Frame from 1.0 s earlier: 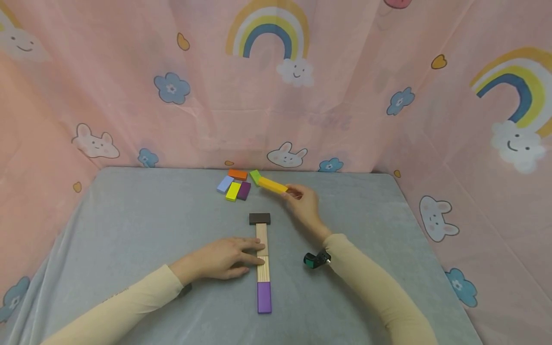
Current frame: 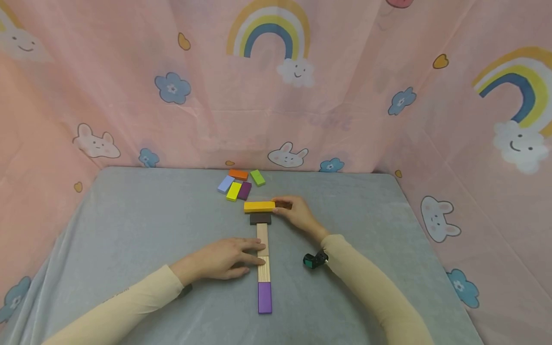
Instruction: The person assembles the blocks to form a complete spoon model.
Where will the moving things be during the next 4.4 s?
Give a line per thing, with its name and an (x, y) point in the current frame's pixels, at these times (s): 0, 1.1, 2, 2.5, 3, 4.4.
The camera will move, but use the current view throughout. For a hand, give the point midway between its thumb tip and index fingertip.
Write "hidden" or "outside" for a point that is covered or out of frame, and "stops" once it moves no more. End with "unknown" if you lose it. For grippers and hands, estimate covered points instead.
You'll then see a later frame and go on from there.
right hand: (280, 205) (280, 208) (280, 210) (283, 204) (277, 184) (267, 178)

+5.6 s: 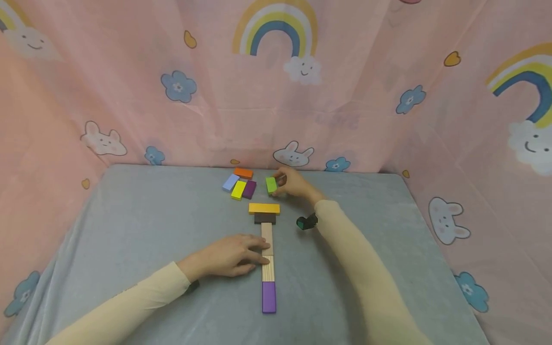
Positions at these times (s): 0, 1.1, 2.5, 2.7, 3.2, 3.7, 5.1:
green block: (272, 185) (279, 194) stops
right hand: (280, 185) (288, 195) stops

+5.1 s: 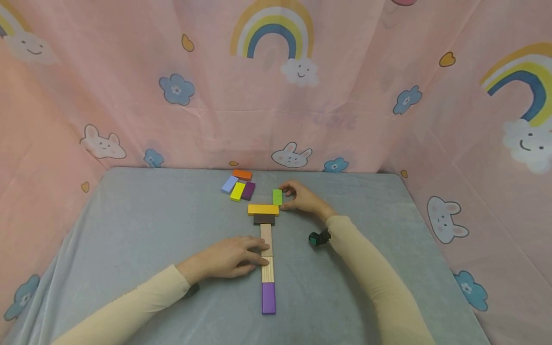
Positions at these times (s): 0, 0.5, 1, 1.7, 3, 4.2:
left hand: (270, 264) (270, 264) (271, 265) (265, 249) (245, 198) (244, 197)
right hand: (287, 198) (287, 197) (289, 199) (288, 220) (277, 263) (277, 263)

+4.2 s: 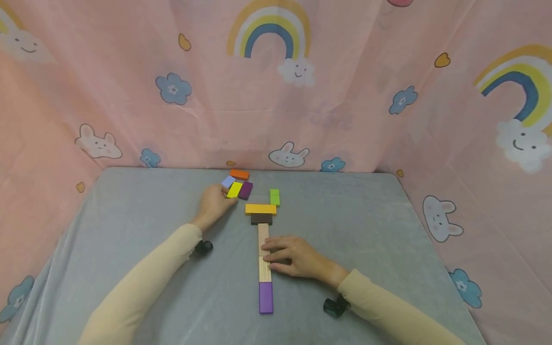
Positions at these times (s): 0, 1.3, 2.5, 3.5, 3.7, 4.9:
short bright yellow block: (235, 190) (259, 194) (258, 196) stops
left hand: (242, 197) (263, 196) stops

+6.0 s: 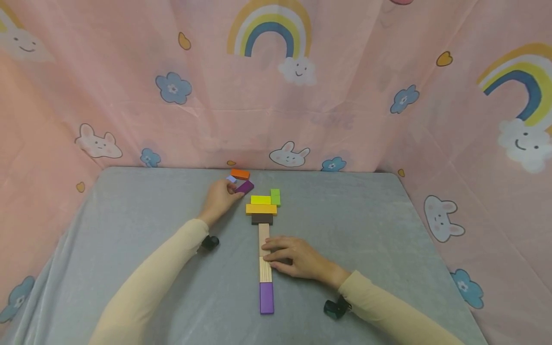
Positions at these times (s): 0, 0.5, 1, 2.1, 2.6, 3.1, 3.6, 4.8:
dark purple block: (245, 188) (244, 187) (245, 188) (255, 188) (259, 190) stops
left hand: (249, 191) (248, 193) (246, 191) (257, 188) (260, 189) stops

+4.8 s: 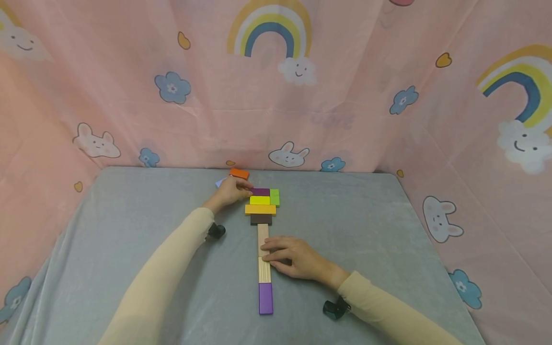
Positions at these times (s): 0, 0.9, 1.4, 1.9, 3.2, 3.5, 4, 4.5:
light blue block: (219, 183) (226, 182) (227, 184) (227, 184) (238, 191) (241, 193) stops
left hand: (261, 190) (235, 179) (238, 184) (238, 184) (246, 192) (248, 194) stops

